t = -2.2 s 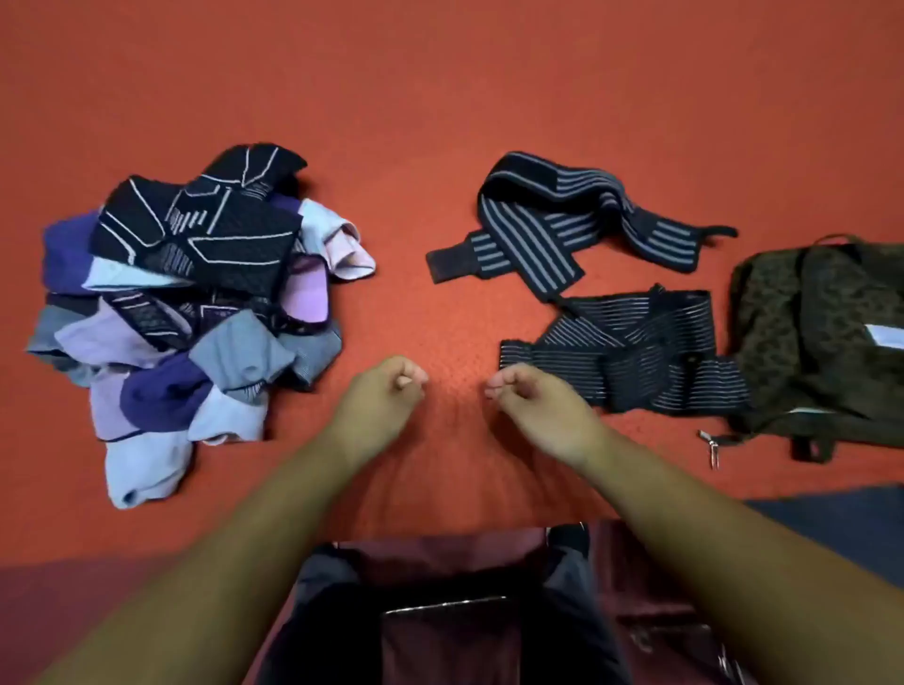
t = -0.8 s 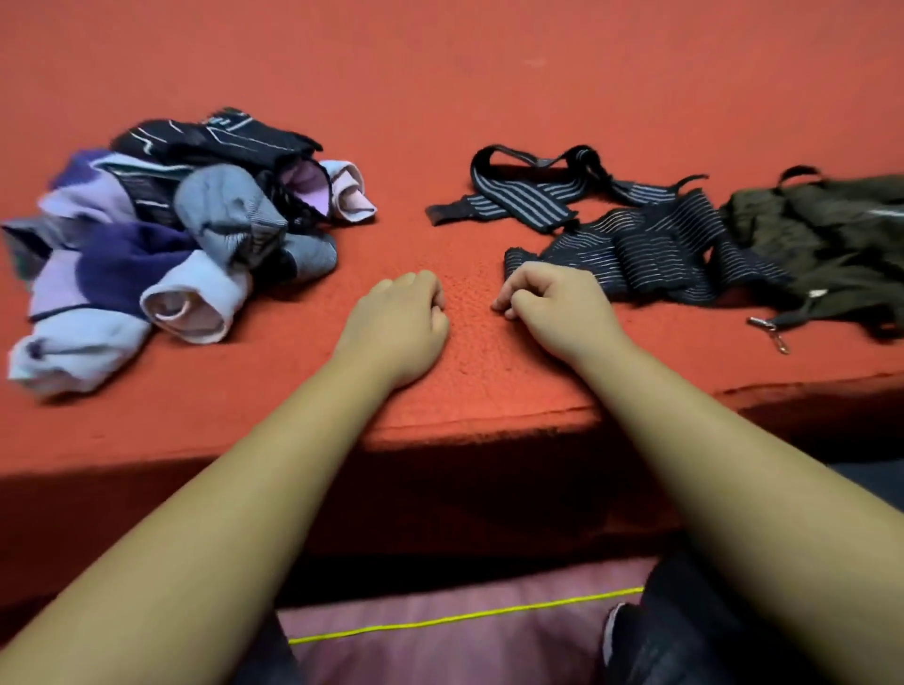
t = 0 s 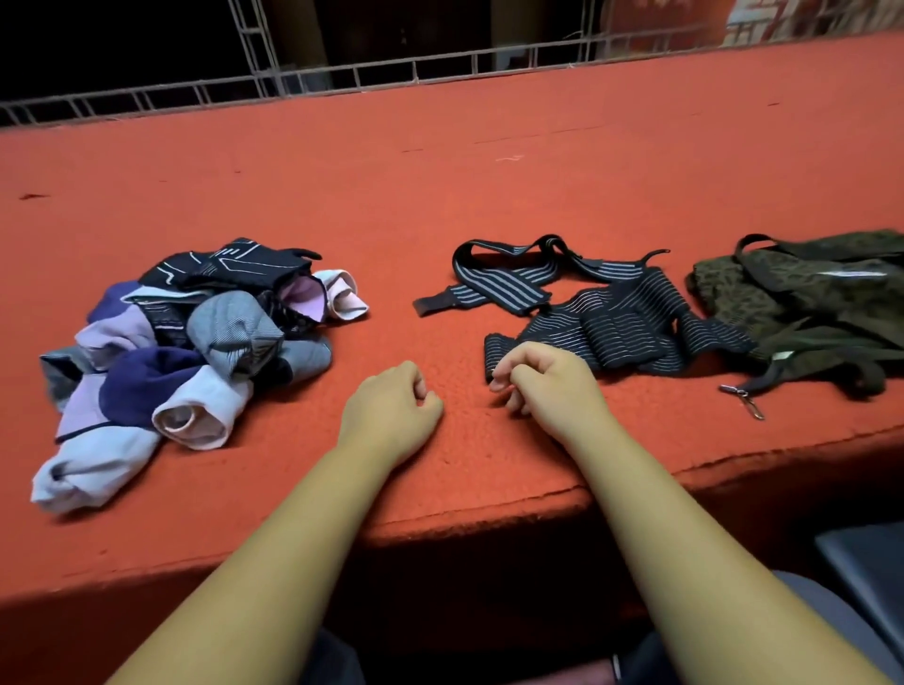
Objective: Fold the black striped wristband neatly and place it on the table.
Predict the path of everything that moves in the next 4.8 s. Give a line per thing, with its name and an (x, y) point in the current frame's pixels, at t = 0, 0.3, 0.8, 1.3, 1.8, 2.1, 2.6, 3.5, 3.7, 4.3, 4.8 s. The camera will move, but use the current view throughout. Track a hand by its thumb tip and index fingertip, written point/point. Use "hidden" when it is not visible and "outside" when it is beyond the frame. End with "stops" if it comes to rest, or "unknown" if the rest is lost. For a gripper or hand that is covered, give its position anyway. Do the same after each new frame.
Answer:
black striped wristband: (586, 343) (570, 336) (527, 351) (460, 321) (396, 367) (429, 423) (452, 440) (456, 440) (453, 437) (458, 457) (453, 453)
left hand: (430, 397)/(416, 400) (505, 389)/(511, 337) (444, 327)/(460, 332) (354, 170)/(383, 203) (287, 135)/(308, 143) (363, 323)/(367, 313) (412, 378)/(416, 364) (420, 393)/(409, 379) (415, 389)/(409, 373) (402, 383)/(418, 373) (414, 377)/(414, 365)
right hand: (525, 384)/(498, 380) (555, 366)/(532, 359) (570, 330)/(556, 324) (452, 252)/(451, 254) (393, 278)/(386, 313) (434, 368)/(422, 387) (458, 364)/(436, 363) (470, 392)/(443, 369) (464, 393)/(458, 397) (492, 390)/(453, 385) (464, 405)/(453, 396)

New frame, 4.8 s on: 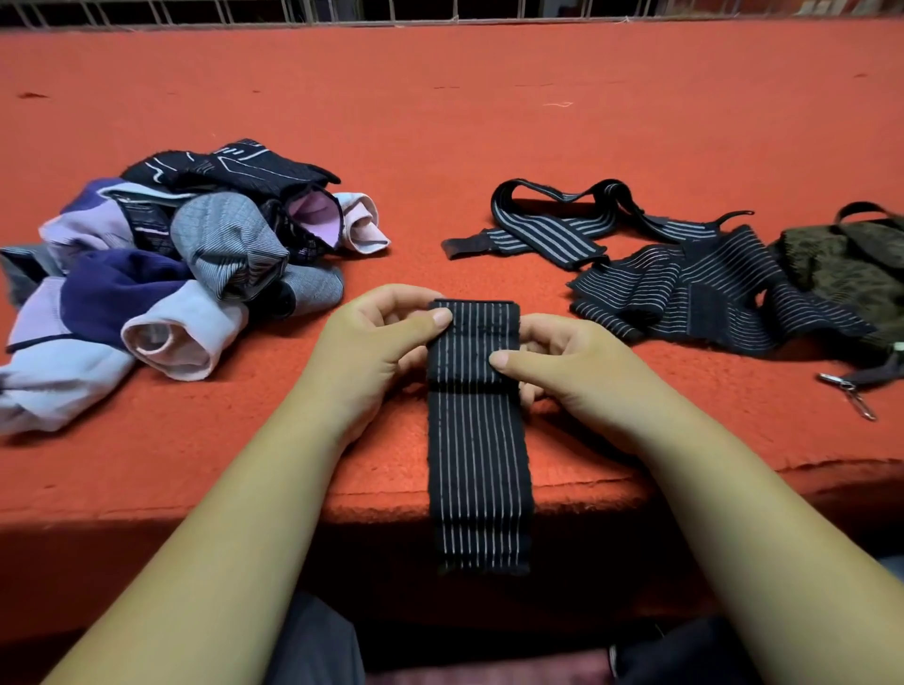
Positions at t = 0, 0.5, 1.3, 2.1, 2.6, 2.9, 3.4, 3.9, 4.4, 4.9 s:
black striped wristband: (477, 417) (483, 400) (484, 394) (490, 345) (490, 356) (502, 341) (622, 345) (802, 376) (804, 380) (790, 377)
left hand: (443, 318)/(443, 304) (454, 336)/(457, 321) (447, 325)/(446, 313) (445, 329)/(459, 321) (450, 338)/(449, 318) (467, 357)/(466, 337) (575, 348)/(577, 339) (730, 363)/(724, 370) (735, 362)/(718, 360) (691, 352)/(711, 307)
right hand: (500, 360)/(488, 348) (503, 343)/(498, 343) (510, 352)/(490, 323) (520, 331)/(499, 302) (522, 331)/(504, 294) (531, 336)/(521, 304) (649, 327)/(645, 300) (821, 360)/(811, 340) (811, 367)/(808, 341) (816, 370)/(811, 342)

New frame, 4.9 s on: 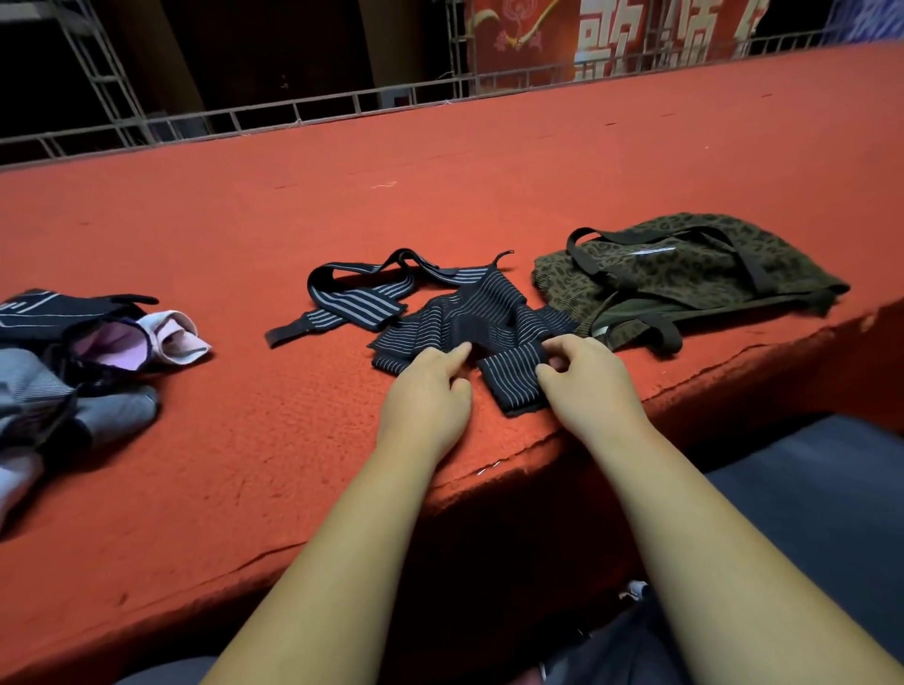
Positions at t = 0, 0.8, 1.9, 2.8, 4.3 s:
black striped wristband: (477, 325) (453, 308) (272, 440) (287, 436) (276, 496)
left hand: (458, 377)/(467, 337) (408, 358)/(380, 285) (232, 388)/(247, 376) (253, 422)/(255, 408) (225, 425)/(229, 410)
right hand: (545, 366)/(542, 345) (527, 325)/(505, 258) (294, 412)/(239, 384) (305, 413)/(284, 363) (283, 421)/(270, 437)

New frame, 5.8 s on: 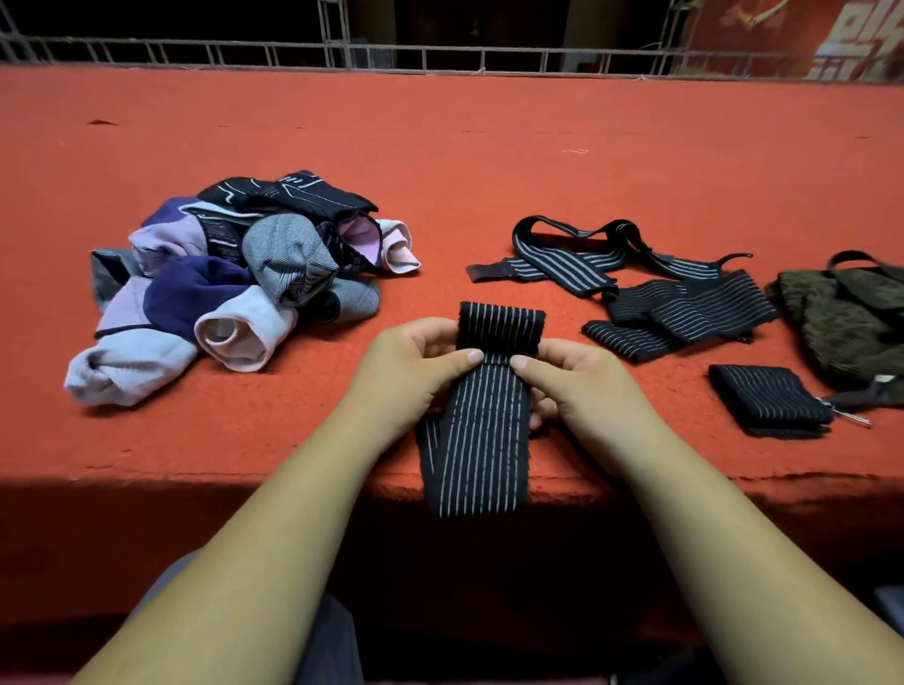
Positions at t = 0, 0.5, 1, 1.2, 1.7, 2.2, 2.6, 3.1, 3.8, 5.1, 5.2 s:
black striped wristband: (484, 407) (480, 409) (481, 405) (485, 393) (481, 380) (481, 373) (485, 387) (490, 368) (491, 388) (545, 369) (558, 374)
left hand: (471, 358)/(475, 339) (454, 343)/(469, 342) (466, 334)/(470, 332) (470, 336)/(478, 337) (466, 335)/(482, 333) (469, 341)/(473, 324) (455, 334)/(474, 338) (477, 345)/(477, 335) (461, 373)/(470, 351) (509, 324)/(519, 354) (533, 353)/(533, 352)
right hand: (518, 361)/(500, 360) (529, 363)/(506, 340) (517, 367)/(500, 346) (522, 359)/(506, 353) (527, 357)/(495, 350) (526, 348)/(501, 346) (546, 368)/(513, 345) (523, 360)/(510, 352) (528, 380)/(498, 355) (578, 378)/(551, 333) (610, 366)/(571, 328)

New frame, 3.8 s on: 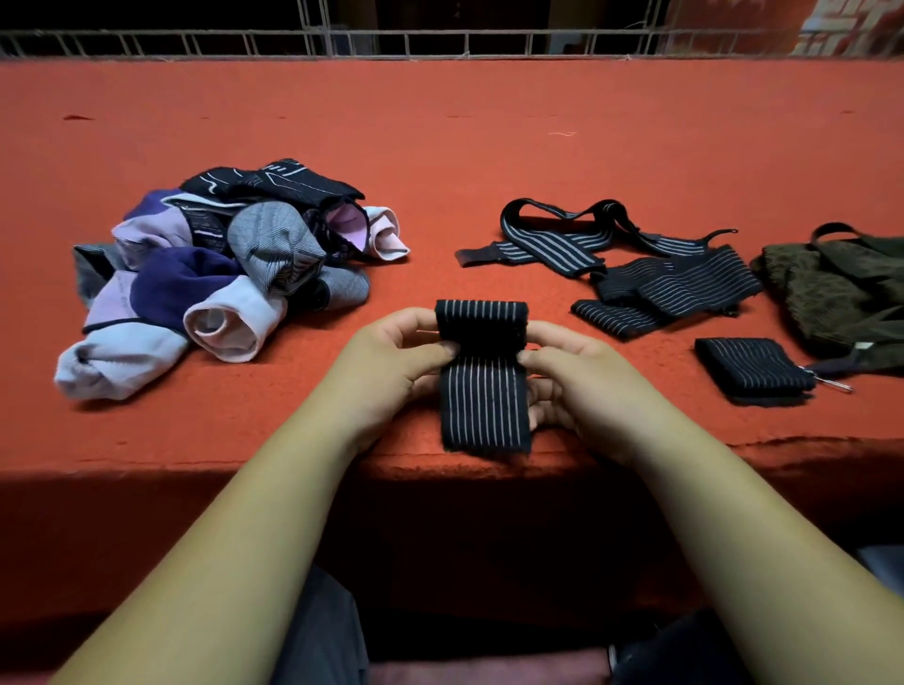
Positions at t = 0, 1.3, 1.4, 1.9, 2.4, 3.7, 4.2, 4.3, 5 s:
black striped wristband: (483, 370) (536, 348) (550, 353) (719, 338) (737, 363) (765, 361) stops
black striped wristband: (620, 304) (620, 304) (620, 304) (620, 304) (620, 304) (613, 308) (505, 346) (494, 356) (455, 429)
left hand: (452, 354)/(460, 333) (497, 304)/(509, 334) (522, 332)/(522, 331) (698, 328)/(680, 318) (740, 350)/(717, 343) (599, 306)/(631, 288) (418, 388)/(447, 359) (415, 394)/(443, 372) (467, 361)/(445, 338)
right hand: (518, 359)/(488, 336) (567, 355)/(539, 312) (598, 342)/(559, 306) (789, 316)/(786, 302) (797, 355)/(782, 338) (653, 310)/(658, 274) (539, 342)/(534, 314) (528, 345)/(520, 331) (516, 347)/(531, 392)

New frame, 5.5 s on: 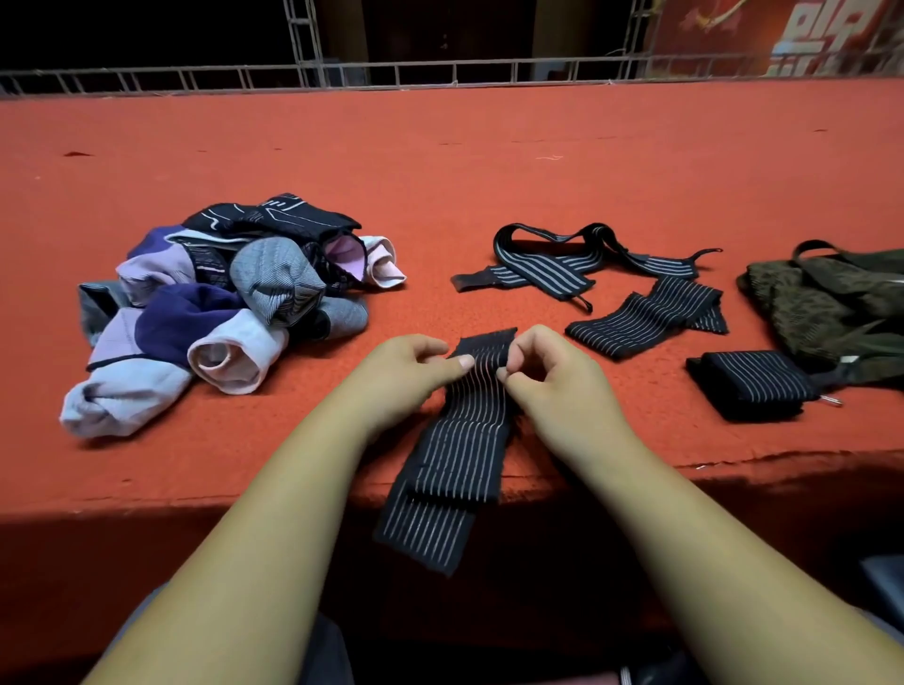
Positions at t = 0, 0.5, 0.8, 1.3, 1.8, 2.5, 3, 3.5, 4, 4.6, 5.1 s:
black striped wristband: (459, 445) (457, 429) (456, 431) (459, 431) (457, 425) (455, 436) (457, 431) (458, 429) (465, 413) (470, 407) (476, 397)
left hand: (476, 359)/(456, 350) (430, 318)/(432, 310) (433, 360)/(446, 343) (425, 364)/(449, 354) (442, 349)/(435, 332) (436, 338)/(448, 336) (454, 350)/(454, 331) (454, 350)/(458, 333) (452, 340)/(460, 345) (450, 354)/(473, 348) (437, 351)/(455, 344)
right hand: (505, 378)/(515, 373) (488, 360)/(487, 382) (511, 352)/(483, 356) (520, 350)/(490, 348) (499, 356)/(485, 366) (523, 374)/(484, 352) (504, 348)/(494, 364) (500, 354)/(487, 355) (494, 370)/(490, 381) (513, 348)/(484, 357) (525, 365)/(492, 344)

